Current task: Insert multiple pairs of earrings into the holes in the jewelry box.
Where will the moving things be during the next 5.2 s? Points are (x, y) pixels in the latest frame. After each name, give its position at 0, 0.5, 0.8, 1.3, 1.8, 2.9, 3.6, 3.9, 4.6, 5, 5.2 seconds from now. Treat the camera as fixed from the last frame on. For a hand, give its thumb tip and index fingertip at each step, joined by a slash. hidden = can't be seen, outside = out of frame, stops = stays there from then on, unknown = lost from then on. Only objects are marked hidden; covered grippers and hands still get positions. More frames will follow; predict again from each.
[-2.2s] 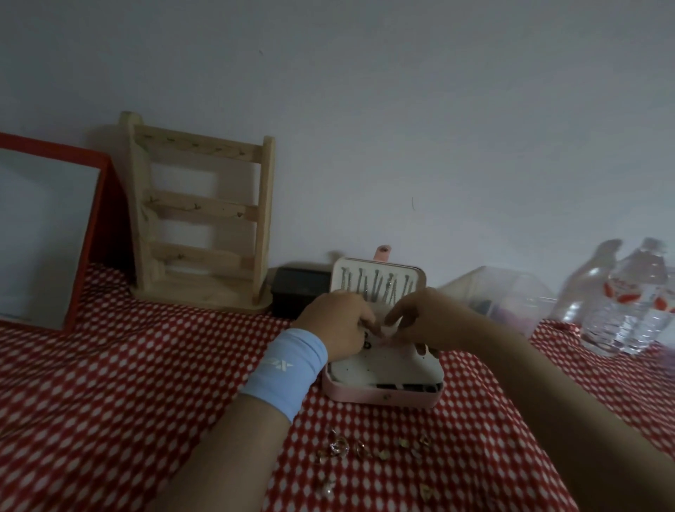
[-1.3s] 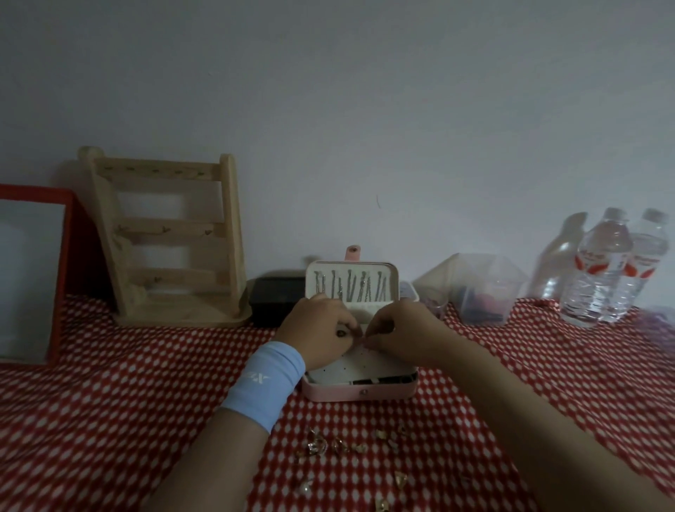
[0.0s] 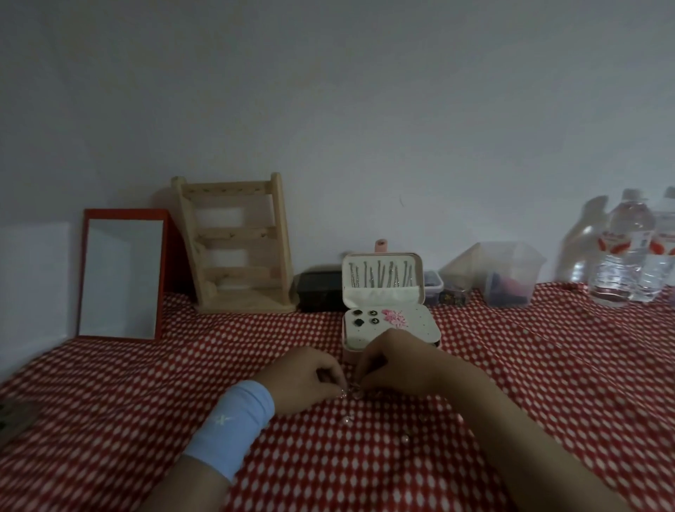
gold hoop earring: (354, 390) (358, 347) (354, 339) (353, 336) (353, 338) (356, 321) (356, 325) (362, 330) (362, 330) hidden hidden
gold hoop earring: (357, 394) (357, 394) (357, 394) (357, 394) (357, 394) (357, 394) (357, 394) (357, 394) (350, 391) (356, 353) (358, 330)
left hand: (345, 386)/(349, 388) (370, 367)/(361, 354) (353, 338)/(357, 339) (347, 334)/(360, 330) (357, 335)/(362, 337) (346, 326)/(357, 325) (352, 328)/(361, 322) (351, 327)/(357, 314) (351, 388)/(352, 387) (355, 355)/(359, 356) (353, 326)/(360, 335)
right hand: (359, 381)/(354, 380) (362, 352)/(361, 342) (358, 348)/(352, 339) (355, 345)/(353, 343) (352, 341)/(358, 344) (362, 320)/(358, 316) (362, 324)/(358, 320) (368, 317)/(363, 309) (354, 391)/(345, 385) (356, 356)/(357, 357) (363, 331)/(360, 329)

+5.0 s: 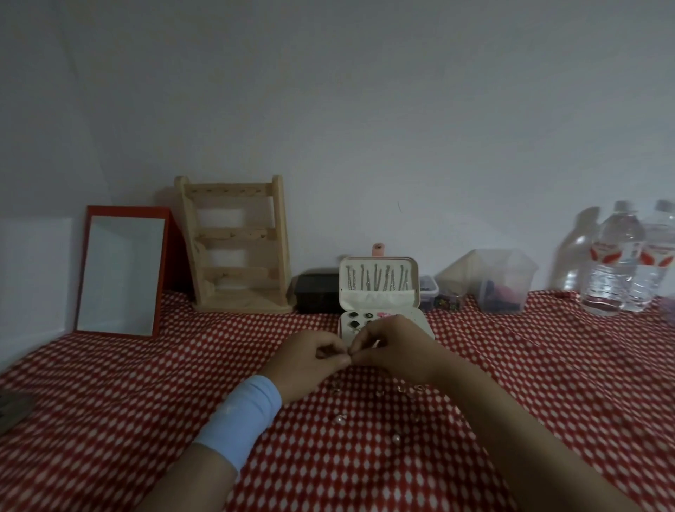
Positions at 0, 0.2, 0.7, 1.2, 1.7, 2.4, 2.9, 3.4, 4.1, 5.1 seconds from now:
gold hoop earring: (350, 354) (353, 331) (355, 331) (352, 335) stops
left hand: (350, 355)/(354, 357) (348, 327)/(355, 336) (346, 331)/(354, 326) (344, 336)/(352, 335) (342, 336)/(352, 333) (341, 335)/(353, 336) (336, 337)/(351, 336) (332, 338)/(346, 334) (337, 345)/(353, 337) (331, 344)/(347, 339)
right hand: (350, 356)/(352, 358) (357, 332)/(355, 330) (363, 332)/(358, 327) (359, 332)/(355, 327) (361, 334)/(357, 329) (361, 334)/(357, 328) (360, 336)/(358, 330) (360, 329)/(356, 328) (359, 336)/(357, 331) (357, 336)/(358, 340)

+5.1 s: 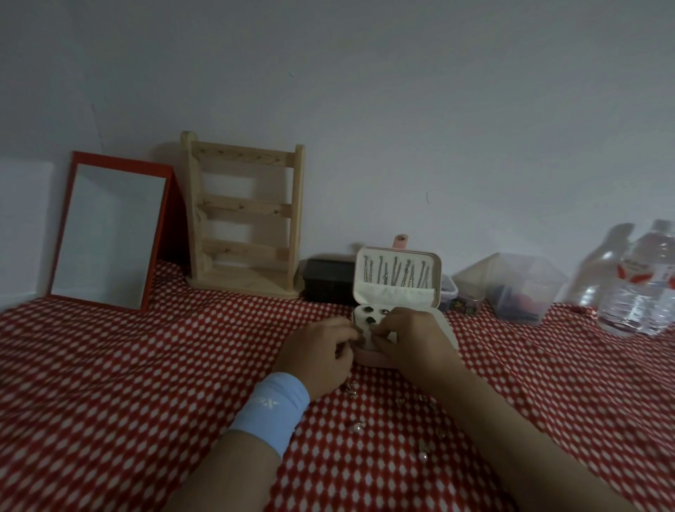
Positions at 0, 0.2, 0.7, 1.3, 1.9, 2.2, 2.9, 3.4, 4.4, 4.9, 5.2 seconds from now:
small gold earring: (351, 387) (351, 387) (351, 387) (350, 387) (358, 375) (354, 374) (361, 364) (387, 326) (393, 290) stops
left hand: (348, 341)/(365, 336) (349, 341)/(365, 337) (355, 346)/(374, 331) (349, 378)/(353, 388) (355, 364)/(360, 379) (349, 362)/(357, 384) (357, 358)/(360, 360) (387, 321)/(381, 325) (387, 284)/(393, 296) (390, 282)/(395, 290) (388, 285)/(395, 288)
right hand: (376, 335)/(376, 339) (373, 337)/(373, 340) (378, 341)/(377, 327) (355, 385)/(354, 383) (365, 372)/(356, 367) (371, 375)/(367, 372) (366, 371)/(360, 359) (388, 334)/(385, 331) (401, 290)/(391, 285) (395, 286)/(395, 281) (395, 286)/(392, 285)

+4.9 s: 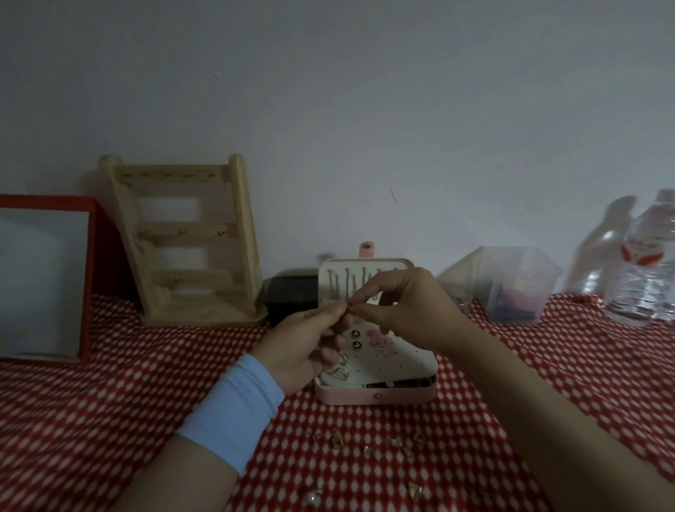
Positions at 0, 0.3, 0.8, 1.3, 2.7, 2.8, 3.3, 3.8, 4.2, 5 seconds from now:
small gold earring: (349, 308) (349, 311) (352, 326) (348, 355) hidden hidden hidden hidden hidden hidden
small gold earring: (315, 434) (315, 434) (315, 434) (315, 434) (320, 431) (319, 416) (325, 379) (327, 369) (343, 333) (377, 311)
left hand: (349, 305)/(357, 312) (347, 308)/(358, 310) (346, 325)/(352, 328) (343, 346)/(349, 344) (317, 431)/(323, 431) (314, 414)/(323, 415) (322, 374)/(337, 381) (315, 368)/(324, 367) (335, 331)/(346, 335) (372, 310)/(376, 311)
right hand: (353, 310)/(352, 305) (355, 309)/(352, 308) (362, 323)/(357, 323) (357, 345)/(348, 349) (324, 429)/(314, 421) (324, 415)/(315, 407) (330, 380)/(326, 373) (338, 359)/(330, 383) (348, 333)/(346, 328) (383, 313)/(377, 310)

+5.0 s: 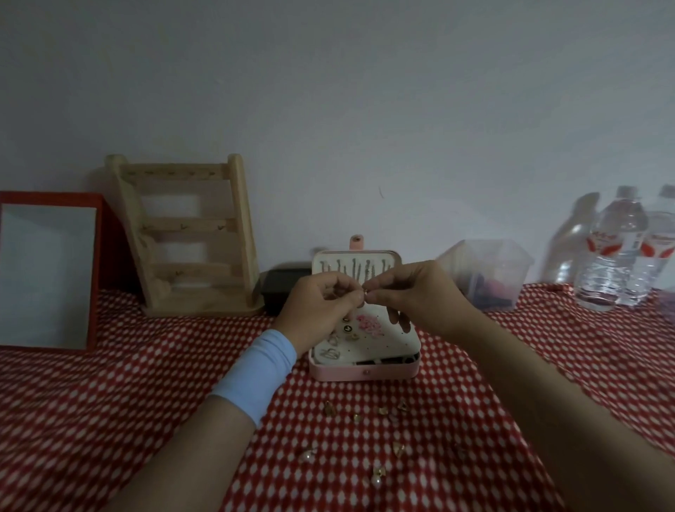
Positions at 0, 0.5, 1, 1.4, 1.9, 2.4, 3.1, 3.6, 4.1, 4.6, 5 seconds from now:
small gold earring: (364, 293) (364, 336) (361, 347) (369, 348) stops
gold stud earring: (356, 418) (356, 418) (356, 418) (356, 418) (341, 407) (342, 356) (338, 365) (354, 328) (382, 281) (373, 312) (384, 321)
left hand: (360, 293)/(363, 294) (357, 337)/(363, 335) (355, 344)/(359, 344) (351, 341)/(357, 342) (335, 390)/(338, 397) (327, 360)/(339, 347) (331, 365)/(342, 360) (349, 329)/(356, 336) (377, 275)/(382, 280) (365, 311)/(374, 313) (377, 325)/(387, 322)
right hand: (370, 295)/(365, 293) (374, 342)/(363, 336) (367, 346)/(361, 349) (360, 339)/(354, 335) (351, 410)/(339, 407) (348, 350)/(354, 384) (342, 368)/(336, 376) (362, 331)/(359, 333) (388, 285)/(383, 283) (380, 312)/(376, 310) (395, 317)/(385, 320)

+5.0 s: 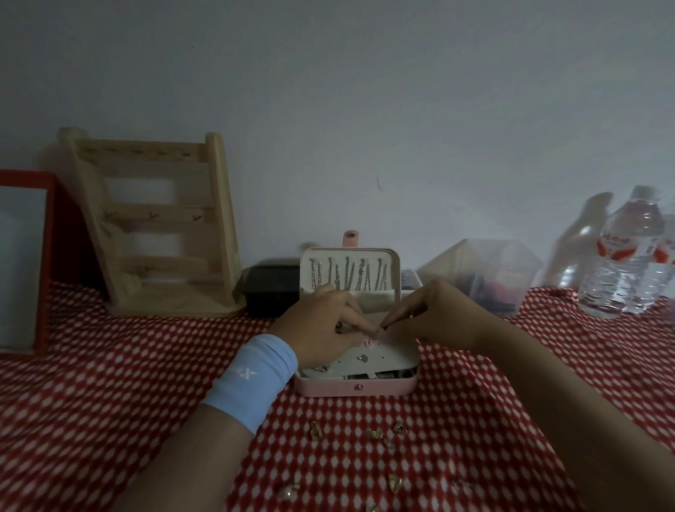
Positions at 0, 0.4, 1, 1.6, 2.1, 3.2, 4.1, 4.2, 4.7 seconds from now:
gold stud earring: (380, 329) (377, 334) (376, 338) (382, 346) stops
gold stud earring: (377, 434) (377, 434) (377, 434) (377, 434) (383, 425) (376, 354) (399, 326) (399, 326) (398, 309)
left hand: (372, 333)/(383, 330) (370, 335)/(380, 331) (371, 335)/(375, 336) (374, 334)/(377, 331) (382, 429)/(387, 421) (375, 351)/(385, 355) (398, 327)/(403, 327) (398, 326)/(404, 328) (392, 306)/(393, 313)
right hand: (392, 324)/(381, 328) (383, 331)/(375, 330) (385, 333)/(376, 330) (376, 331)/(371, 329) (390, 415)/(376, 409) (389, 358)/(379, 354) (412, 332)/(402, 337) (412, 330)/(404, 335) (410, 312)/(400, 318)

